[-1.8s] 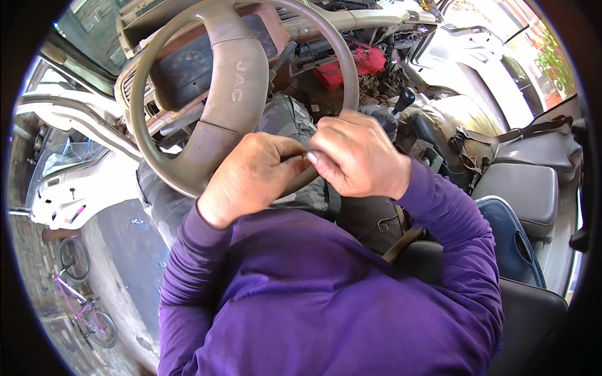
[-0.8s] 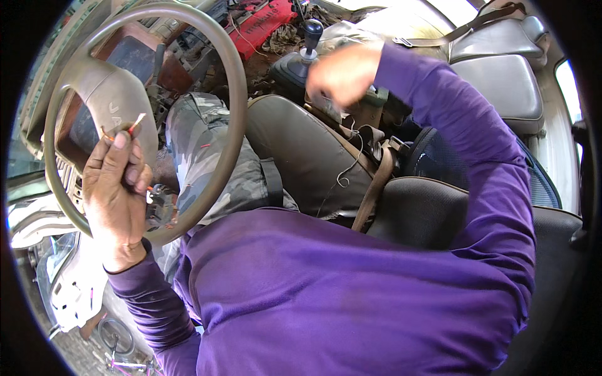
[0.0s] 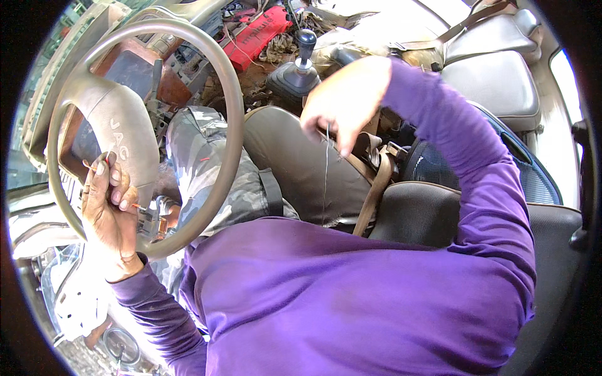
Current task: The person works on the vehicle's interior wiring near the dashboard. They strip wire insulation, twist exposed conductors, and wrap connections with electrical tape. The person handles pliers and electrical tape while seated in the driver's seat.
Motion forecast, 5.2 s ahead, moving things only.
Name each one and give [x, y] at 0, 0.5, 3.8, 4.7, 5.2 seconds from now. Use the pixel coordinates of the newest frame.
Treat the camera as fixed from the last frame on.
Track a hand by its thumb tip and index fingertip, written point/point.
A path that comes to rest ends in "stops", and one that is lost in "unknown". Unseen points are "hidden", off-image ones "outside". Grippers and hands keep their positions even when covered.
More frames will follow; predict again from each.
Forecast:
black relay connector with orange lead: hidden hidden [257, 55] [165, 140] [131, 189]
red wire with metal terminal: hidden hidden [293, 29] [154, 191] [108, 159]
long thin gray wire: [326, 169] [356, 124] [209, 80] [212, 126] [214, 148]
short red wire piece with bare end: [103, 161] [119, 150] hidden hidden hidden
left hand: [96, 168]/[107, 155] [112, 160]/[122, 142] [25, 248]/[27, 243] [170, 175]/[152, 147] [124, 172]/[140, 145]
right hand: [338, 149]/[326, 140] [372, 3]/outside [265, 42]/[262, 32] [160, 186]/[149, 168] [154, 141]/[163, 93]

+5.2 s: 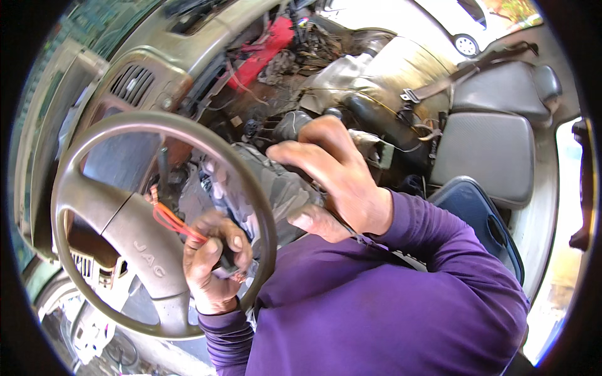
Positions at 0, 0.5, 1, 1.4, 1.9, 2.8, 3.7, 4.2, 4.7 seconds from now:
black relay connector with orange lead: [224, 261] [237, 244] [249, 228] [208, 210] [225, 168] [268, 66] [255, 83] [263, 83] [260, 86]
red wire with metal terminal: [171, 224] [242, 207] [218, 176] [170, 165] [191, 102] hidden hidden hidden hidden
left hand: [209, 243]/[214, 201] [265, 240]/[257, 207] [245, 200]/[251, 194] [172, 181]/[198, 175] [208, 122]/[214, 123] [267, 66]/[269, 62] [246, 82]/[247, 80] [239, 69]/[238, 69] [238, 75]/[236, 73]
right hand: [286, 227]/[275, 158] [315, 301]/[281, 248] [427, 119]/[429, 119] [426, 115]/[427, 117] [505, 81]/[507, 76] [254, 46]/[254, 51] [247, 66]/[249, 66] [270, 54]/[264, 44] [266, 51]/[265, 43]

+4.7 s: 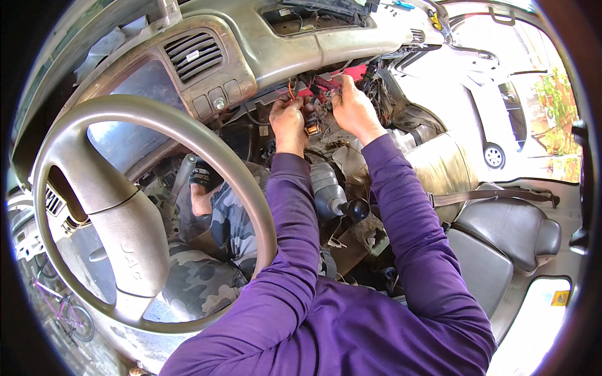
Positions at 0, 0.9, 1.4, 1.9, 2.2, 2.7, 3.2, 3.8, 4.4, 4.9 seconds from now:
red wire with metal terminal: hidden [311, 94] [311, 92] [312, 89] [312, 88] [318, 88] [316, 91] [302, 98] [308, 89] [322, 87]
left hand: [296, 97]/[295, 93] [302, 99]/[303, 94] [299, 99]/[301, 95] [300, 99]/[302, 94] [300, 99]/[301, 94] [302, 96]/[307, 95] [292, 103]/[305, 94] [288, 105]/[299, 98] [289, 112]/[296, 104] [295, 118]/[299, 105]
right hand: [338, 94]/[339, 84] [337, 80]/[339, 76] [324, 77]/[322, 77] [323, 77]/[321, 76] [328, 74]/[326, 72] [319, 79]/[320, 81] [323, 84]/[324, 80] [303, 91]/[300, 88] [312, 89]/[310, 89] [310, 102]/[310, 102]

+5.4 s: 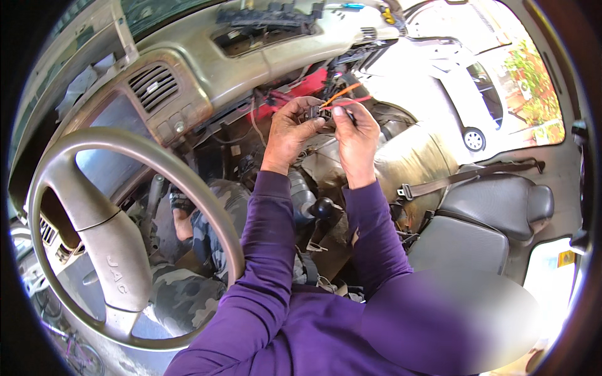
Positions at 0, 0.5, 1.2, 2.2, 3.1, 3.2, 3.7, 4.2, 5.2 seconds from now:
black relay connector with orange lead: [317, 113] [375, 147] [347, 222] [331, 244] [286, 256] [285, 254] [286, 253] [270, 252] [295, 255]
red wire with metal terminal: [349, 102] [413, 173] [389, 213] [385, 221] [401, 227] [396, 225] [367, 238] [389, 208] [414, 216]
long thin gray wire: hidden hidden hidden [342, 260] [342, 263] [340, 265] [332, 273] [339, 254] hidden
left hand: [317, 123]/[315, 104] [376, 161]/[376, 134] [346, 226]/[341, 211] [336, 241]/[333, 224] [298, 260]/[289, 245] [296, 259]/[287, 244] [292, 258]/[284, 243] [280, 254]/[272, 232] [304, 267]/[306, 232]
right hand: [334, 110]/[331, 105] [388, 169]/[392, 158] [383, 220]/[377, 213] [356, 240]/[345, 229] [374, 234]/[362, 228] [366, 237]/[353, 231] [343, 256]/[328, 250] [368, 222]/[363, 215] [380, 260]/[361, 255]

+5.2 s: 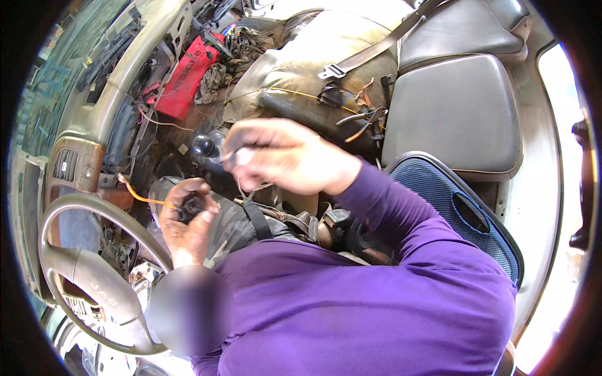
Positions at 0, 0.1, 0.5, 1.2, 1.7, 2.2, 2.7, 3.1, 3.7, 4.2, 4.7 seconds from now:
black relay connector with orange lead: [191, 207] [202, 216] [213, 218] [70, 212] [74, 216] [106, 216] [179, 189] [181, 188] [168, 192] [177, 195] [182, 195]
cutting pliers with worn handles: [365, 120] [365, 120] [365, 120] [365, 120] [365, 120] [365, 120] [365, 120] [369, 128] [174, 249] [164, 253] [161, 252]
long thin gray wire: hidden hidden hidden [91, 187] [117, 190] [158, 201] [186, 195] [208, 190] [198, 192] hidden hidden
left hand: [208, 214]/[192, 179] [218, 217]/[197, 180] [229, 224]/[217, 206] [67, 197]/[80, 173] [64, 211]/[84, 202] [106, 208]/[115, 196] [196, 186]/[183, 160] [193, 194]/[185, 165] [186, 197]/[174, 166] [197, 201]/[184, 170] [198, 201]/[185, 167]
right hand: [234, 162]/[226, 168] [202, 178]/[196, 182] [213, 193]/[212, 195] [180, 112]/[181, 108] [233, 88]/[235, 81] [301, 101]/[306, 94] [345, 119]/[381, 126] [376, 110]/[372, 113] [308, 182]/[278, 182] [297, 201]/[268, 195] [289, 208]/[256, 200]

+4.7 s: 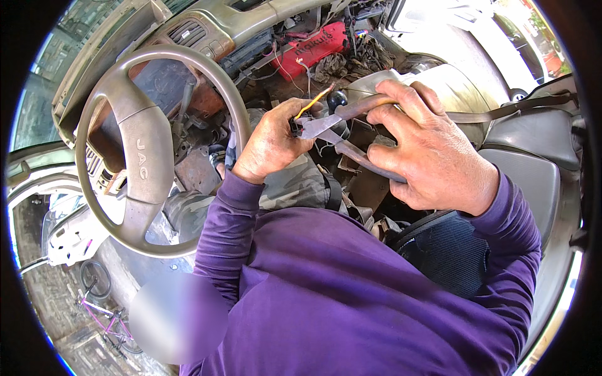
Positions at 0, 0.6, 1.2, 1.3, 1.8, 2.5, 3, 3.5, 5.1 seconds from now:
black relay connector with orange lead: [299, 126] [297, 126] [294, 130] [294, 130] [294, 130] [295, 130] [296, 132] [302, 136] [311, 172]
cutting pliers with worn handles: [340, 130] [332, 127] [330, 130] [331, 129] [335, 130] [481, 129] [470, 149] stops
long thin gray wire: hidden hidden hidden hidden hidden [320, 143] [320, 144] [331, 149] [348, 147]
left hand: [308, 140]/[318, 106] [305, 142]/[311, 108] [305, 144]/[310, 108] [305, 144]/[310, 109] [306, 140]/[313, 108] [304, 141]/[314, 111] [306, 146]/[315, 111] [316, 156]/[325, 128] [331, 176]/[330, 167]
right hand: [399, 181]/[387, 158] [377, 170]/[375, 155] [370, 173]/[373, 160] [370, 173]/[372, 159] [370, 174]/[374, 160] [470, 143]/[479, 137] [460, 150]/[469, 151] [416, 124]/[416, 116] [354, 161]/[348, 165]

